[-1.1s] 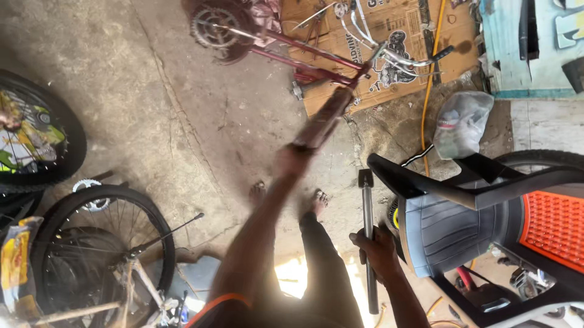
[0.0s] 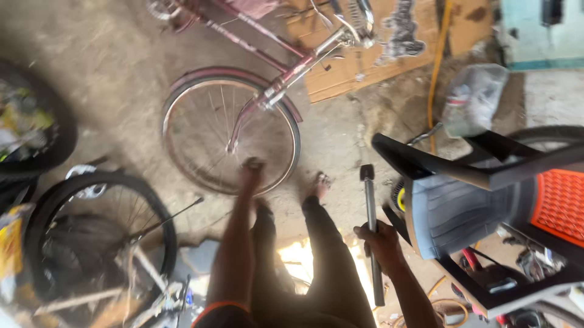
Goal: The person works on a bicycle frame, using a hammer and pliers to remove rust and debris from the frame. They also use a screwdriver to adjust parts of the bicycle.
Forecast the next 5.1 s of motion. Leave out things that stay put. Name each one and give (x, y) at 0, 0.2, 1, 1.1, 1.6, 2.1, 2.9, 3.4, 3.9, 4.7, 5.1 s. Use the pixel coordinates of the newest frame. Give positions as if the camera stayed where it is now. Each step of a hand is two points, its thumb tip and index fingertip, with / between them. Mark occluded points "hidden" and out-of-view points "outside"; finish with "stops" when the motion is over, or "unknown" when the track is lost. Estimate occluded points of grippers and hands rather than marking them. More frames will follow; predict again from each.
claw hammer with steel handle: (371, 223) (359, 212) (402, 184) (411, 177) (439, 130) (538, 24) outside outside outside outside hidden
left hand: (270, 155)/(262, 150) (287, 185)/(280, 182) (274, 176)/(266, 176) (291, 181)/(283, 179) (277, 150)/(271, 151) (362, 12)/(354, 18) outside outside outside outside unknown
right hand: (356, 230)/(364, 236) (343, 220)/(350, 226) (383, 194)/(387, 197) (392, 187)/(395, 189) (420, 143)/(423, 149) (500, 55)/(521, 69) outside outside outside outside outside

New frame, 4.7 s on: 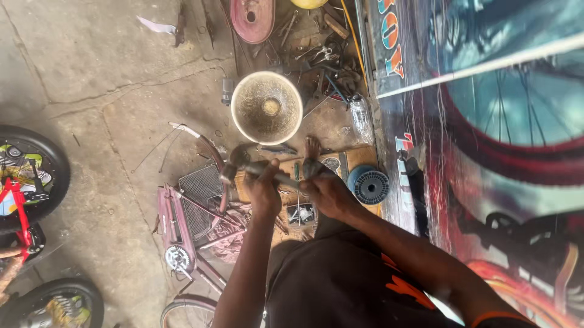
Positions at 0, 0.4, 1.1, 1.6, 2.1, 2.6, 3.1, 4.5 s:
claw hammer with steel handle: (274, 175) (237, 156) outside outside outside outside outside outside
left hand: (274, 164)/(270, 164) (225, 134)/(229, 138) outside outside outside outside outside outside
right hand: (301, 187)/(303, 188) (268, 177)/(274, 170) (130, 48)/(146, 41) (68, 13)/(92, 11) outside outside outside outside

